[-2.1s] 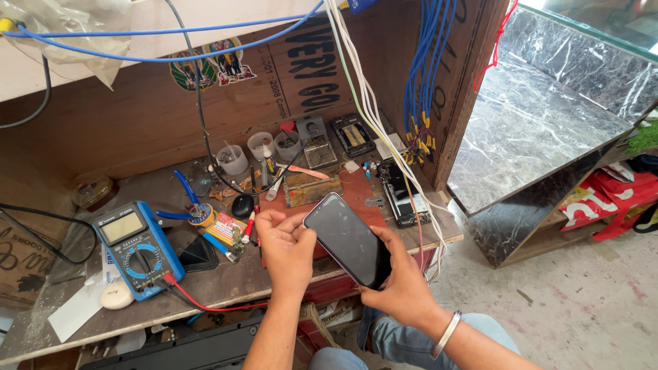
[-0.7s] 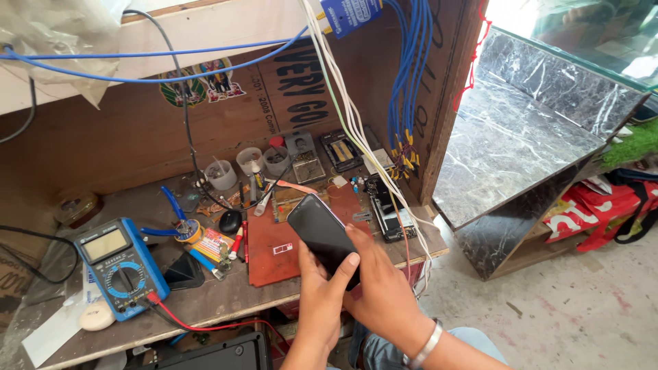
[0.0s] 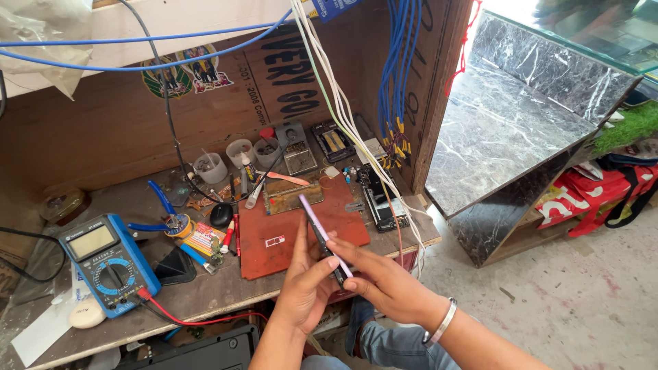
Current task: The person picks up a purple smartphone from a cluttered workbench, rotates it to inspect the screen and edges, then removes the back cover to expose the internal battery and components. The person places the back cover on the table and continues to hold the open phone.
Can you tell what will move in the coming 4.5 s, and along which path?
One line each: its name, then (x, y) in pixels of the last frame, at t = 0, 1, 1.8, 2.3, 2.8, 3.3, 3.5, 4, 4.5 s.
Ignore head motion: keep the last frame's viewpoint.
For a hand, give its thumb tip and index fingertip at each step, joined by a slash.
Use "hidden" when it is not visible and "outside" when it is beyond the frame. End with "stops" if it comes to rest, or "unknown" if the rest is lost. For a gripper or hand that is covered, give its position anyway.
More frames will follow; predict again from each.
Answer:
smartphone body: (325, 247) (307, 264) (320, 269) (325, 253) (330, 249) (320, 231) (319, 230) (316, 233) (316, 238)
purple phone back cover: (325, 236) (310, 245) (325, 250) (332, 246) (336, 238) (333, 230) (336, 231) (336, 236) (337, 247)
left hand: (331, 260)/(306, 220) (295, 257)/(316, 227) (300, 258)/(328, 243) (322, 261)/(318, 229) (338, 259)/(318, 226) (341, 258)/(306, 204) (342, 263)/(311, 205) (340, 268)/(298, 205) (339, 259)/(289, 221)
right hand: (344, 287)/(330, 242) (343, 287)/(336, 251) (359, 265)/(343, 252) (336, 291)/(331, 239) (350, 264)/(343, 236) (347, 216)/(341, 184) (333, 206)/(324, 179) (329, 207)/(323, 182) (329, 194)/(327, 192)

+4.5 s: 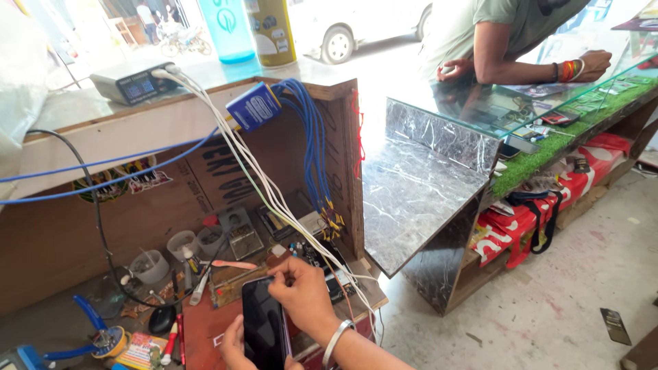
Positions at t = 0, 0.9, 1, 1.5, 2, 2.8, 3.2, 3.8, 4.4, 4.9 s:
smartphone body: (264, 324) (273, 348) (275, 347) (287, 334) (287, 338) (265, 320) (266, 324) (270, 327) (262, 328) (239, 328)
purple phone back cover: (287, 329) (283, 328) (285, 328) (287, 312) (292, 323) (285, 318) (287, 322) (299, 347) (274, 337) (255, 331)
left hand: (291, 341)/(235, 311) (262, 344)/(288, 315) (267, 347)/(289, 323) (276, 342)/(278, 311) (284, 343)/(276, 311) (289, 354)/(255, 314) (288, 363)/(256, 354) (294, 352)/(268, 338) (262, 344)/(261, 320) (237, 347)/(252, 315)
right hand: (272, 276)/(271, 274) outside/(281, 335) outside/(284, 338) (311, 332)/(299, 311) (318, 360)/(304, 332) (274, 273)/(261, 266) (271, 276)/(265, 271) (268, 285)/(272, 290) (255, 281)/(260, 279) (289, 329)/(285, 319)

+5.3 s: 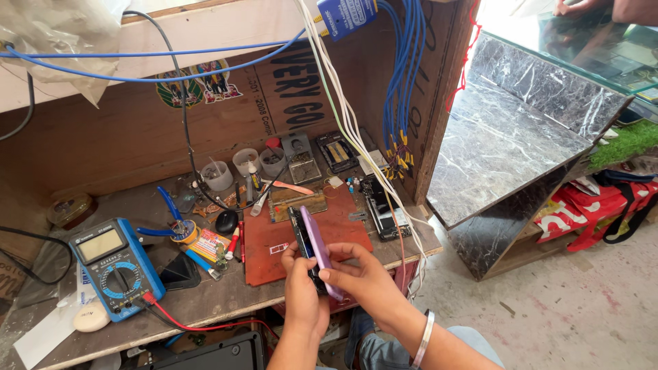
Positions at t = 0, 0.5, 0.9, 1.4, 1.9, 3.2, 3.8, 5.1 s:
smartphone body: (305, 247) (306, 249) (305, 270) (314, 245) (306, 261) (314, 292) (288, 295) (309, 324)
purple phone back cover: (322, 253) (324, 240) (312, 246) (303, 262) (281, 277) (285, 298) (276, 330) (283, 339)
left hand: (309, 261)/(303, 242) (308, 254)/(302, 239) (277, 246)/(307, 229) (263, 252)/(305, 228) (254, 257)/(263, 224) (269, 273)/(277, 245) (253, 307)/(261, 278) (269, 305)/(275, 274)
right hand: (326, 274)/(329, 251) (322, 267)/(337, 232) (324, 263)/(330, 237) (316, 281)/(320, 263) (298, 332)/(288, 300) (297, 277)/(294, 273) (285, 316)/(284, 312) (295, 313)/(292, 309)

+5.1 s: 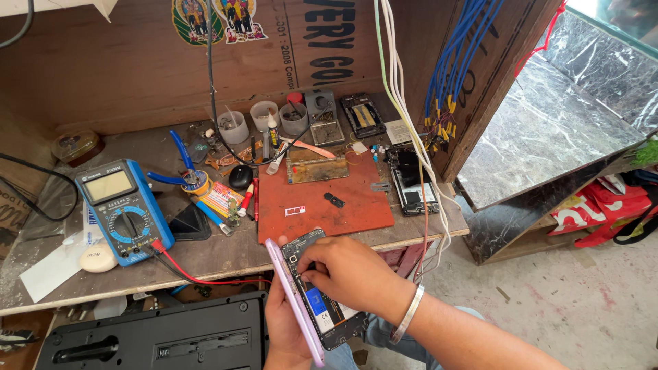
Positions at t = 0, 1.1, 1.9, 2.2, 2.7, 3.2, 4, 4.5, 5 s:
smartphone body: (321, 290) (321, 276) (360, 329) (386, 326) (293, 241) (302, 199) (295, 201) (300, 203) (312, 189)
purple phone back cover: (294, 302) (300, 288) (375, 172) (368, 177) stops
left hand: (281, 267)/(289, 236) (279, 265)/(294, 233) (330, 318)/(351, 289) (326, 306)/(353, 275) (276, 245)/(288, 215) (274, 194)/(307, 173) (259, 203)/(297, 174) (301, 203)/(297, 177) (322, 194)/(318, 182)
right hand: (309, 278)/(306, 274) (328, 345)/(331, 331) (382, 209)/(392, 201) (356, 214)/(368, 203) (349, 214)/(348, 202) (350, 210)/(350, 201) (366, 207)/(366, 200) (364, 192)/(366, 185) (204, 237)/(214, 222)

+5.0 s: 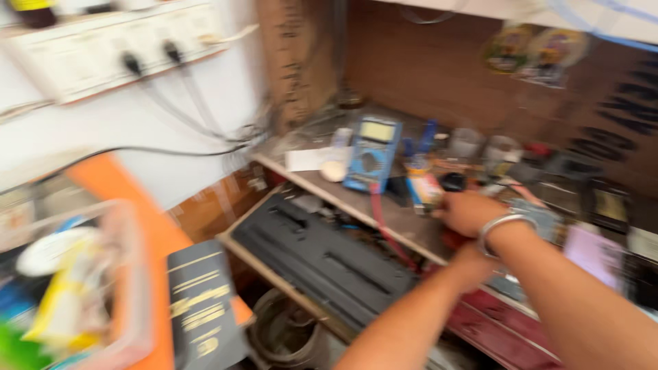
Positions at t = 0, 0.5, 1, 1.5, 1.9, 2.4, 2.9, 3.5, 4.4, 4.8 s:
smartphone body: (526, 242) (531, 237) (524, 238) (523, 235) (528, 238) (527, 239) (490, 237) (472, 230) (493, 240) (493, 240)
thin red screwdriver: (465, 215) (465, 215) (465, 215) (465, 215) (442, 238) (451, 234) (543, 273) (518, 239) (599, 264) (550, 253)
left hand: (539, 251)/(533, 240) (537, 247)/(538, 232) (527, 241)/(529, 234) (531, 243)/(533, 235) (531, 238)/(535, 227) (527, 235)/(538, 239) (470, 204)/(504, 210) (442, 202)/(484, 202) (488, 225)/(498, 215) (486, 221)/(501, 215)
right hand: (417, 214)/(423, 209) (425, 208)/(447, 199) (441, 192)/(464, 186) (428, 190)/(451, 178) (431, 230)/(455, 207) (436, 214)/(488, 185) (552, 249)/(521, 228) (506, 241)/(518, 216) (582, 264)/(599, 245) (545, 258)/(559, 240)

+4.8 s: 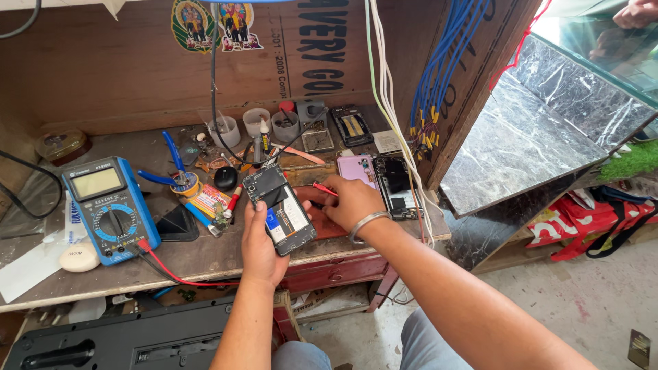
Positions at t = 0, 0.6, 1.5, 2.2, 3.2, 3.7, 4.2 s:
smartphone body: (279, 211) (263, 213) (250, 215) (265, 216) (297, 226) stops
small black camera lens cover: (323, 205) hidden hidden (354, 188) stops
thin red screwdriver: (326, 189) (346, 204) (295, 175) (371, 245) (352, 243) (349, 248) (359, 246)
left hand: (259, 200)/(272, 184) (223, 208)/(257, 184) (202, 222)/(245, 189) (245, 213)/(251, 194) (292, 260)/(300, 250) (282, 246)/(266, 186) (278, 246)/(262, 206)
right hand: (316, 201)/(318, 180) (335, 218)/(333, 203) (278, 173)/(279, 158) (365, 248)/(364, 238) (347, 251)/(343, 224) (347, 253)/(338, 218) (352, 252)/(347, 226)

